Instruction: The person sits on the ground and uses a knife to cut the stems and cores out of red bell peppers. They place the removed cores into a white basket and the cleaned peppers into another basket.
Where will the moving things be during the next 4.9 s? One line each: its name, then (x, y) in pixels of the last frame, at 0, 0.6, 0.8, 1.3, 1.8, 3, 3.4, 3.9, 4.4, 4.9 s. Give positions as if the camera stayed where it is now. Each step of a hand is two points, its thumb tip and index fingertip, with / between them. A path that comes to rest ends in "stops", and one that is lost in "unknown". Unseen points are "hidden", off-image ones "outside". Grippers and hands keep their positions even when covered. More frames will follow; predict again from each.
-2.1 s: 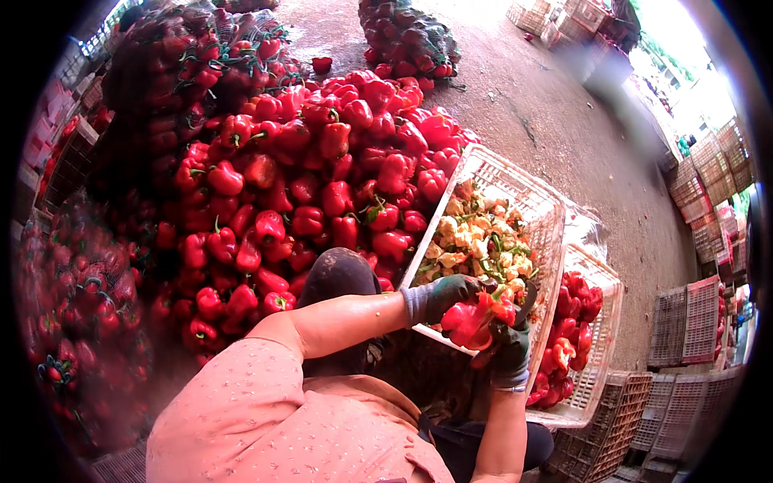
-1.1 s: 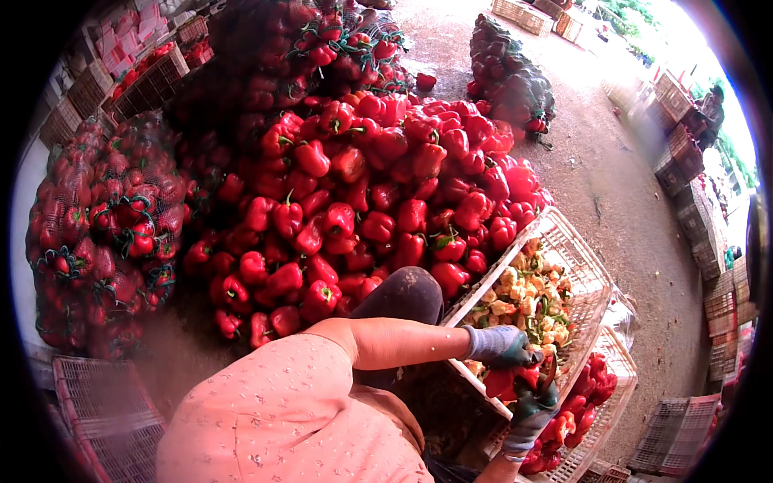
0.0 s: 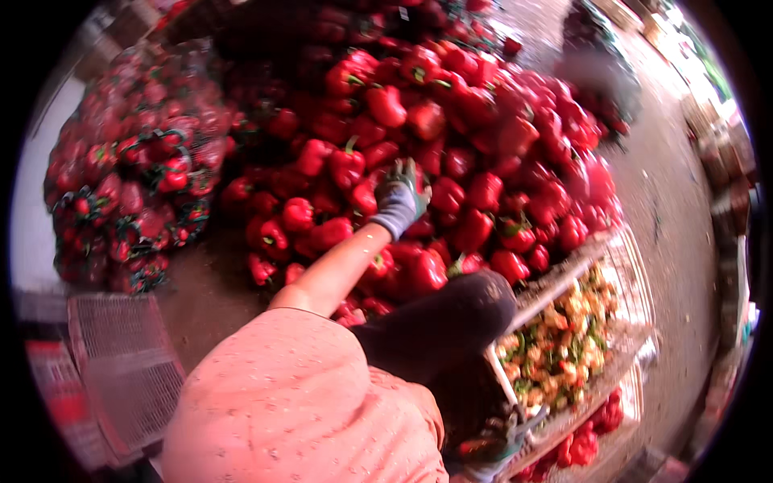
curved knife with red handle: (505, 437) (492, 422) (496, 418) (563, 362) (555, 394) (541, 403) (586, 413) (569, 411) (527, 429) (563, 415)
red bell pepper: (408, 184) (413, 175) (413, 190) (577, 319) (593, 355) (597, 371) (587, 389) (558, 404) (570, 397) (572, 399)
left hand: (437, 193)/(420, 161) (430, 194)/(417, 158) (415, 172)/(412, 174) (593, 320)/(608, 299) (592, 375)/(613, 317) (579, 387)/(616, 335) (593, 389)/(598, 366) (569, 398)/(568, 379) (569, 399)/(584, 360) (562, 409)/(586, 370)
right hand: (517, 419)/(532, 408) (496, 403)/(506, 394) (503, 400)/(516, 390) (588, 340)/(592, 306) (592, 380)/(576, 362) (546, 398)/(545, 383) (556, 392)/(608, 391) (536, 406)/(548, 396) (542, 412)/(562, 394) (578, 407)/(579, 383)

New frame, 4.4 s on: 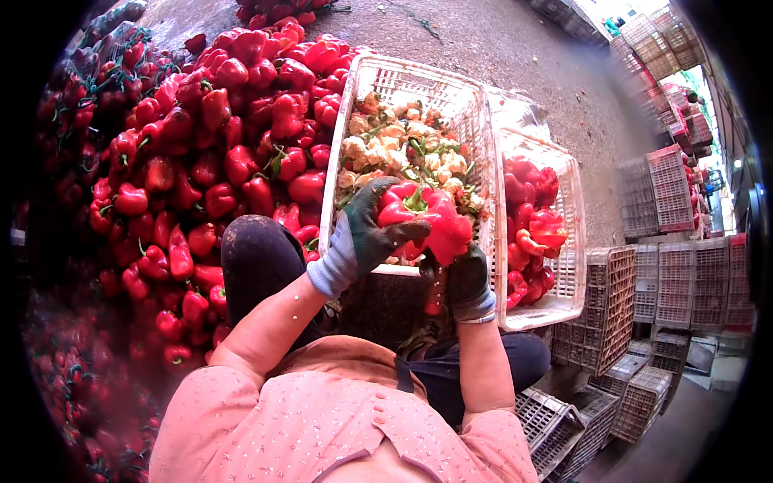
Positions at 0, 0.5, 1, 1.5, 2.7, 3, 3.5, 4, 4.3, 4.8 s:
curved knife with red handle: (437, 280) (445, 239) (444, 242) (449, 276) (458, 241) (502, 253) (504, 287) (418, 321) (416, 310) (340, 198)
red bell pepper: (423, 222) (420, 223) (410, 241) (418, 245) (421, 240) (469, 225) hidden hidden hidden hidden
red bell pepper: (257, 196) (257, 196) (257, 196) (257, 196) (257, 196) (257, 196) (261, 192) (264, 189) (261, 191) (269, 164)
left hand: (422, 226)/(400, 184) (430, 238)/(411, 189) (413, 227)/(413, 215) (417, 211)/(429, 211) (414, 247)/(415, 231) (409, 198)/(422, 216) (254, 173)/(241, 150) (280, 186)/(244, 186) (276, 190)/(253, 190) (247, 158)/(255, 131)
right hand: (430, 256)/(430, 224) (443, 220)/(428, 201) (442, 224)/(434, 199) (460, 229)/(438, 217) (442, 229)/(444, 224) (494, 240)/(492, 226) (509, 257)/(502, 246) (407, 306)/(399, 297) (407, 304)/(400, 294) (340, 219)/(335, 203)

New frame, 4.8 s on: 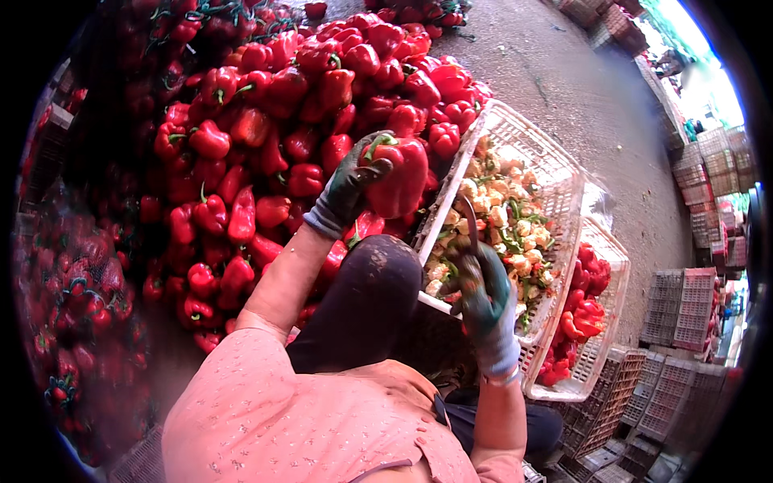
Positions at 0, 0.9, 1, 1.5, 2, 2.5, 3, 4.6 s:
curved knife with red handle: (471, 248) (524, 279) (500, 281) (577, 285) (549, 297) (553, 294) hidden (526, 371)
red bell pepper: (396, 176) (512, 219) (533, 225) (546, 268) (520, 285) (519, 305) (529, 286) (560, 320)
left hand: (387, 165)/(394, 137) (529, 224)/(527, 168) (545, 231)/(546, 179) (569, 272)/(571, 222) (542, 275)/(538, 265) (538, 269)/(553, 268) (542, 271)/(522, 281) (542, 318)/(575, 286)
right hand: (467, 268)/(462, 249) (503, 299)/(502, 286) (487, 293)/(484, 284) (544, 290)/(566, 261) (505, 302)/(535, 265) (527, 313)/(527, 278) (513, 302)/(533, 286) (550, 350)/(559, 337)

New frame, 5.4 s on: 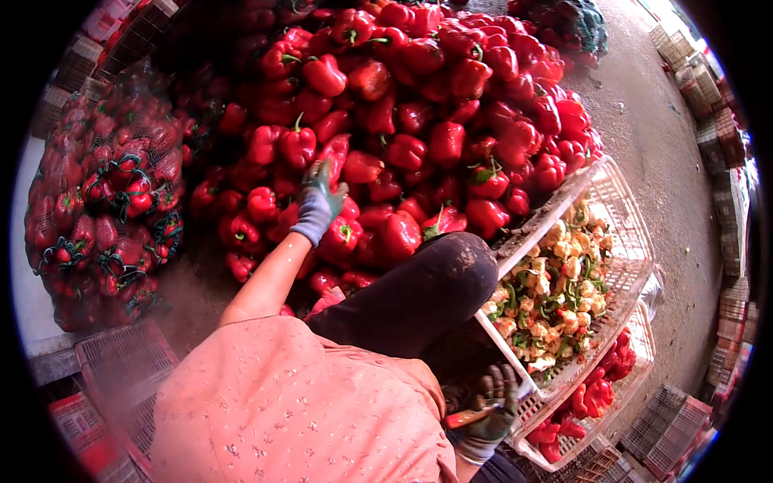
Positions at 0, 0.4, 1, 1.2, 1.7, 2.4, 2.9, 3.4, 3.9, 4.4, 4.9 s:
curved knife with red handle: (493, 407) (488, 397) (591, 324) (582, 360) (578, 358) (525, 338) (587, 357) (586, 361) (579, 372) (569, 359) (586, 376)
long red bell pepper: (331, 159) (334, 156) (556, 310) (590, 315) (577, 298) (579, 287) (577, 333) (555, 352) (536, 365) (524, 359) (540, 366)
left hand: (343, 186)/(326, 159) (344, 177)/(322, 157) (510, 269)/(598, 281) (592, 317)/(640, 207) (577, 319)/(599, 249) (595, 256)/(601, 238) (601, 335)/(610, 298) (569, 360)/(583, 341) (541, 377)/(560, 356) (554, 361)/(574, 330) (581, 355)/(583, 343)
right hand: (513, 385)/(507, 367) (500, 378)/(490, 362) (565, 322)/(578, 277) (564, 345)/(568, 324) (559, 358)/(549, 348) (509, 344)/(506, 336) (561, 344)/(585, 318) (549, 368)/(570, 336) (553, 376)/(570, 341) (546, 372)/(567, 332) (565, 385)/(583, 350)

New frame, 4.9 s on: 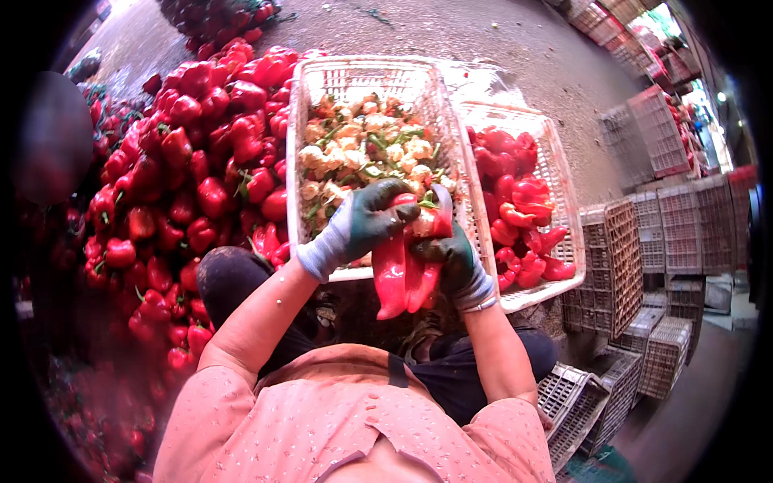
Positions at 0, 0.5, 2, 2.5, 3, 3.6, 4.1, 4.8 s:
curved knife with red handle: (443, 217) hidden hidden hidden hidden hidden (518, 171) (402, 331)
long red bell pepper: (408, 254) (536, 227) (579, 245) (570, 252) (550, 235) stops
red bell pepper: (192, 274) (192, 274) (192, 274) (192, 274) (192, 274) (192, 274) (192, 274) (174, 259)
left hand: (413, 210)/(413, 197) (555, 191)/(531, 182) (528, 169)/(523, 145) (503, 194)/(515, 171) (431, 161)/(434, 144) (152, 229)/(151, 215) (203, 290)/(181, 279) (177, 266)/(177, 256)
right hand: (426, 248)/(414, 204) (543, 226)/(559, 206) (588, 240)/(595, 233) (579, 246)/(590, 238) (467, 205)/(473, 188) (478, 194)/(471, 186) (510, 167)/(511, 148) (392, 328)/(386, 313)

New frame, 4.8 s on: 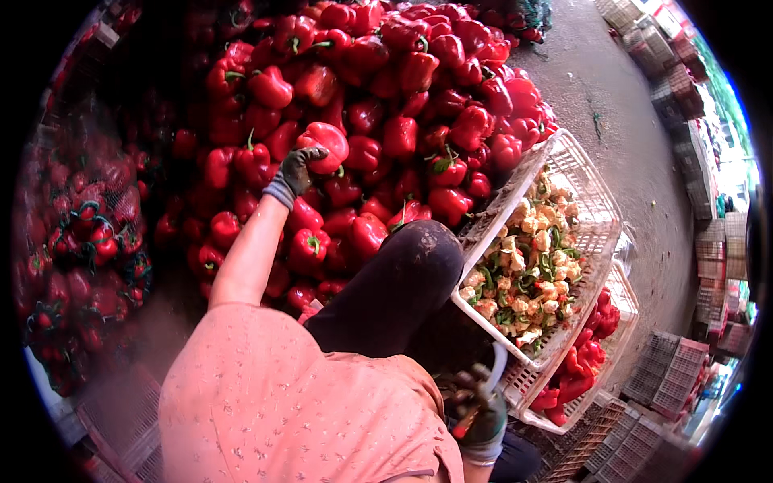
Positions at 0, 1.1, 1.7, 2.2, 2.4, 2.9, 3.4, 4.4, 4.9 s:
curved knife with red handle: (486, 389) (577, 352) (524, 312) (599, 327) (590, 324) (580, 330) (605, 344) (599, 384) (591, 391)
red bell pepper: (322, 147) (585, 284) (594, 262) (574, 309) (566, 311) (562, 320) (585, 326) (587, 366) (590, 362)
left hand: (318, 155)/(324, 146) (593, 311)/(604, 258) (607, 278)/(609, 228) (590, 287)/(581, 281) (578, 297)/(574, 285) (564, 308)/(576, 294) (603, 297)/(593, 290) (593, 331)/(575, 336) (592, 315)/(586, 305)
right hand: (486, 384)/(479, 366) (575, 346)/(570, 329) (511, 312)/(510, 306) (554, 315)/(611, 308) (542, 324)/(599, 293) (566, 325)/(576, 295) (572, 334)/(604, 314) (602, 372)/(605, 355) (601, 381)/(598, 368)

